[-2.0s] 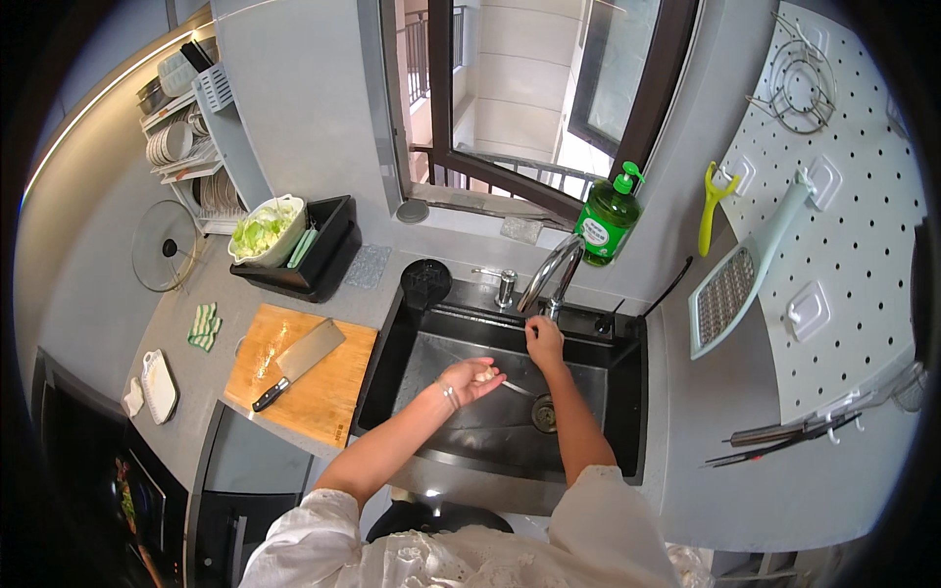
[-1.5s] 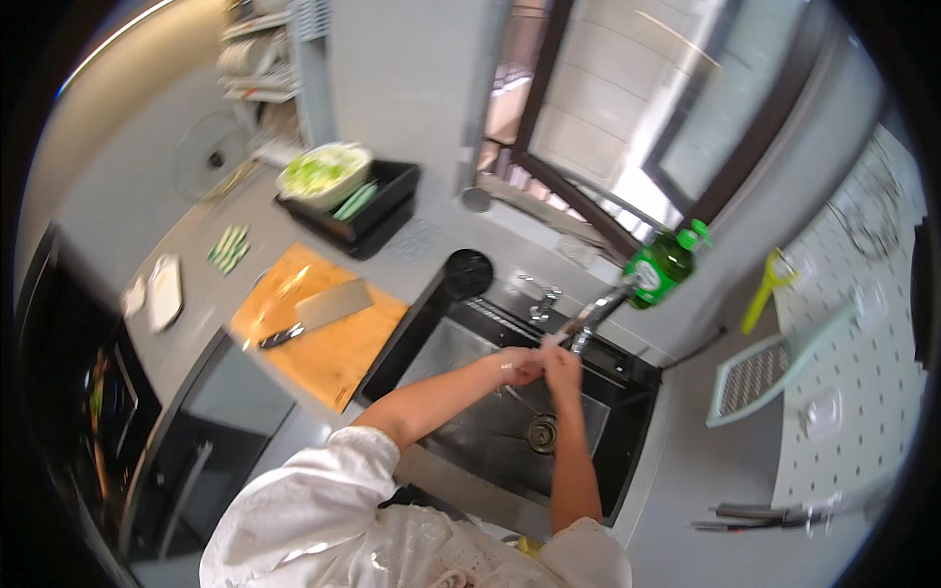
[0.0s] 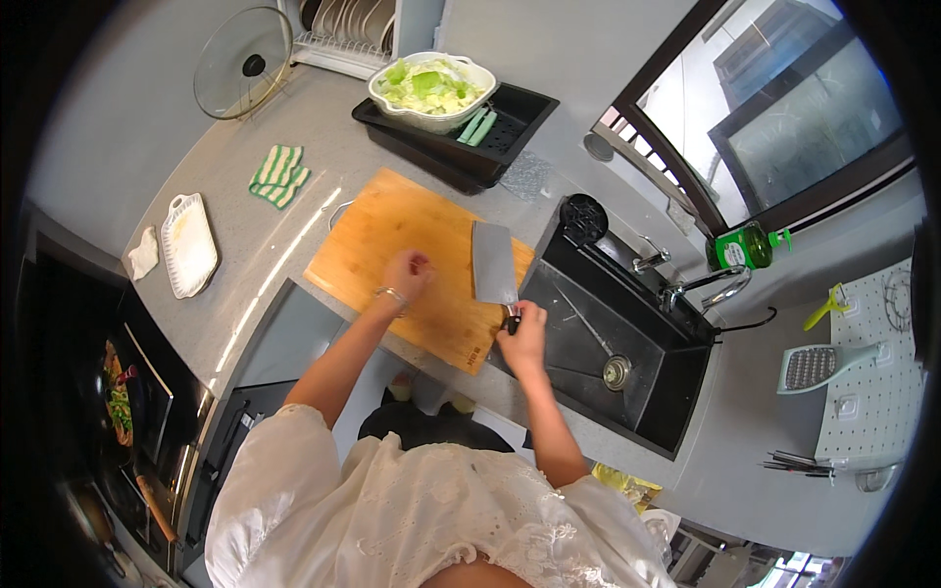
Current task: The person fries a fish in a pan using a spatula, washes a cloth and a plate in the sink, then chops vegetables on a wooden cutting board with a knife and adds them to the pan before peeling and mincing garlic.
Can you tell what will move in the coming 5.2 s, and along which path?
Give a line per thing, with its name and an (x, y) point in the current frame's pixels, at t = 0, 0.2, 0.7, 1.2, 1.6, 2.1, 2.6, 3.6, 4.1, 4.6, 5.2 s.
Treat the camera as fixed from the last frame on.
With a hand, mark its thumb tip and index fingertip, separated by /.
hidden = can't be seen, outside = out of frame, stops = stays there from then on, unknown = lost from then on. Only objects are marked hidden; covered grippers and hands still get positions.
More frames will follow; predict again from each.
cleaver with black handle: (496, 272) (553, 268) (512, 278) (507, 257) (510, 254) (506, 282) (504, 287) (355, 245) stops
garlic peels: hidden hidden hidden hidden hidden hidden hidden (503, 281) (498, 271) (502, 266) (489, 247)
left hand: (429, 271)/(426, 263) (477, 262)/(476, 257) (437, 259)/(436, 255) (405, 269)/(405, 264) (396, 273)/(397, 268) (397, 276)/(399, 270) (394, 274)/(397, 268) (360, 287)/(363, 277) (367, 282)/(370, 274) (369, 293)/(372, 282) (367, 301)/(370, 291)
right hand: (503, 331)/(515, 309) (547, 336)/(546, 312) (523, 335)/(536, 330) (522, 317)/(539, 316) (523, 317)/(541, 316) (522, 330)/(539, 328) (521, 331)/(538, 331) (501, 290)/(515, 278) (501, 265)/(497, 264) (507, 267)/(503, 258) (494, 246)/(498, 247)

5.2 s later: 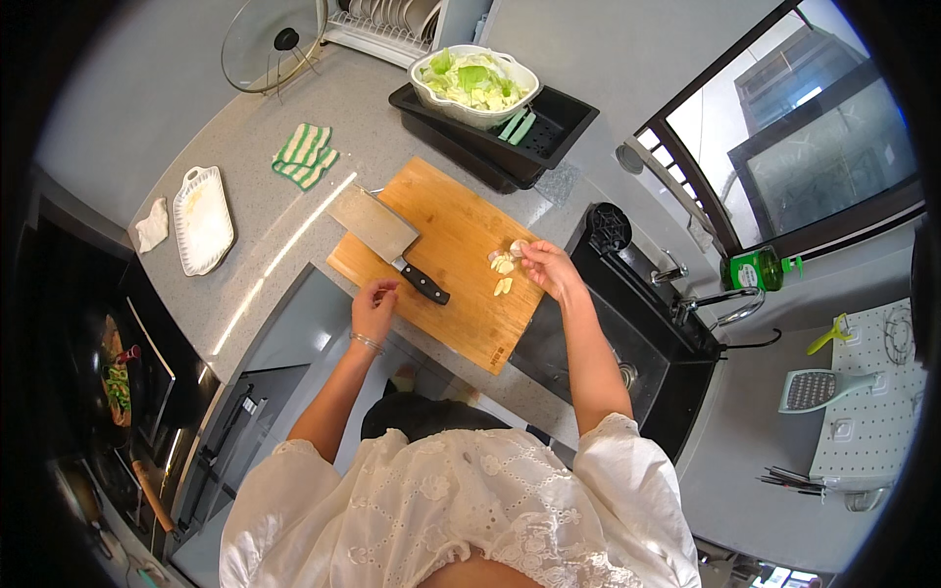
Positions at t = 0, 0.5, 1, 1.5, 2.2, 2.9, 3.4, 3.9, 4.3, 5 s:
cleaver with black handle: (381, 235) (381, 235) (381, 235) (381, 235) (381, 235) (381, 235) (381, 235) (381, 235) (381, 235) (549, 286)
garlic peels: (518, 248) (491, 257) (531, 266) (630, 438) hidden hidden hidden hidden hidden hidden
left hand: (390, 293)/(394, 283) (390, 293)/(393, 284) (427, 292)/(431, 283) (485, 301)/(493, 294) (549, 327)/(557, 324) (635, 323)/(632, 331) (638, 316)/(640, 322) (581, 318)/(578, 311) (418, 282)/(422, 270) (509, 281)/(517, 267)
right hand: (523, 248)/(527, 249) (494, 256)/(499, 250) (545, 256)/(538, 260) (639, 435)/(643, 427) (643, 507)/(634, 506) (664, 312)/(669, 304) (658, 316)/(652, 315) (656, 313)/(656, 310) (448, 297)/(442, 282) (550, 349)/(557, 330)

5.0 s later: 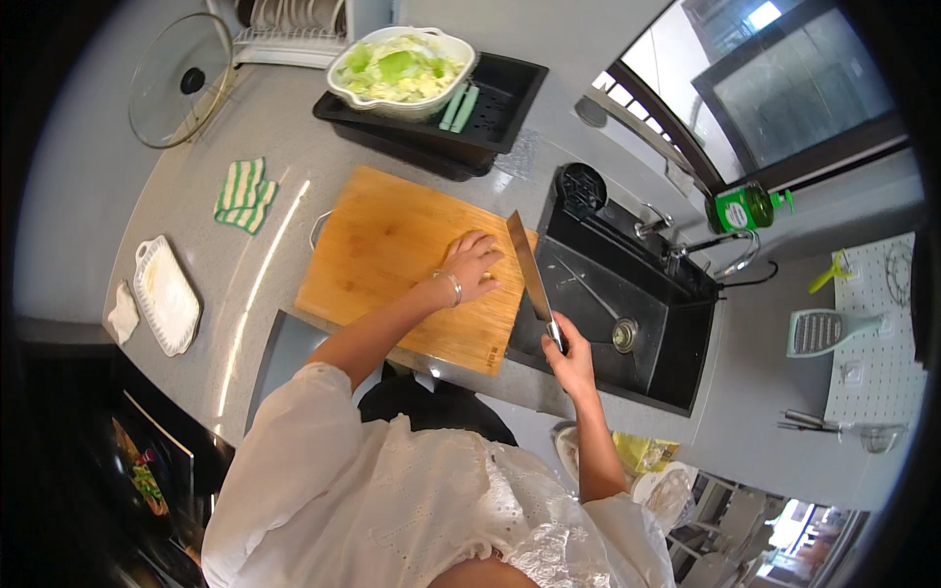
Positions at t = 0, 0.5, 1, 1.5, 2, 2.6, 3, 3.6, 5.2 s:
cleaver with black handle: (531, 275) (502, 291) (492, 280) (466, 270) (454, 268) (450, 266) (441, 261) (442, 258) (464, 254)
garlic cloves: (460, 268) (447, 268) (448, 264) (450, 270) (451, 267) (450, 266) (452, 266) (452, 265) (444, 278)
left hand: (487, 273)/(493, 257) (446, 288)/(439, 269) (430, 265)/(429, 253) (449, 288)/(450, 274) (450, 285)/(450, 280) (443, 284)/(444, 280) (441, 284)/(442, 281) (441, 284)/(443, 282) (430, 294)/(437, 274)
right hand: (544, 338)/(548, 316) (523, 351)/(527, 328) (514, 333)/(520, 324) (494, 327)/(502, 321) (490, 326)/(496, 314) (493, 320)/(496, 312) (481, 317)/(485, 308) (476, 309)/(480, 302) (470, 311)/(479, 307)

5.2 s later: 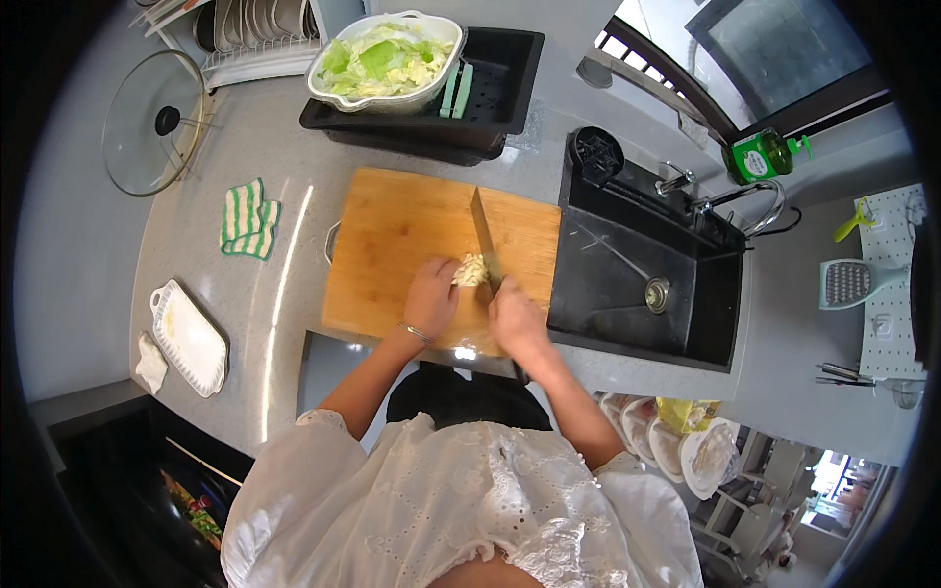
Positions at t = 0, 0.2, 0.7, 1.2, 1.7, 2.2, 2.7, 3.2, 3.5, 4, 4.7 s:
cleaver with black handle: (485, 243) (483, 244) (465, 248) (452, 251) (452, 253) (487, 244) (507, 240) (472, 248) (494, 263) (501, 267) (459, 322)
left hand: (456, 289)/(460, 267) (457, 285)/(460, 275) (455, 281)/(455, 280) (441, 286)/(445, 280) (439, 290)/(442, 286) (453, 287)/(459, 279) (437, 276)/(443, 268) (421, 289)/(426, 278) (449, 308)/(474, 281) (416, 281)/(423, 249) (459, 279)/(459, 266)
right hand: (501, 300)/(509, 293) (491, 299)/(502, 293) (493, 303)/(500, 291) (484, 308)/(491, 287) (473, 312)/(484, 297) (501, 295)/(513, 287) (520, 293)/(530, 285) (510, 293)/(515, 285) (513, 299)/(507, 301) (521, 317)/(528, 314) (497, 352)/(501, 336)

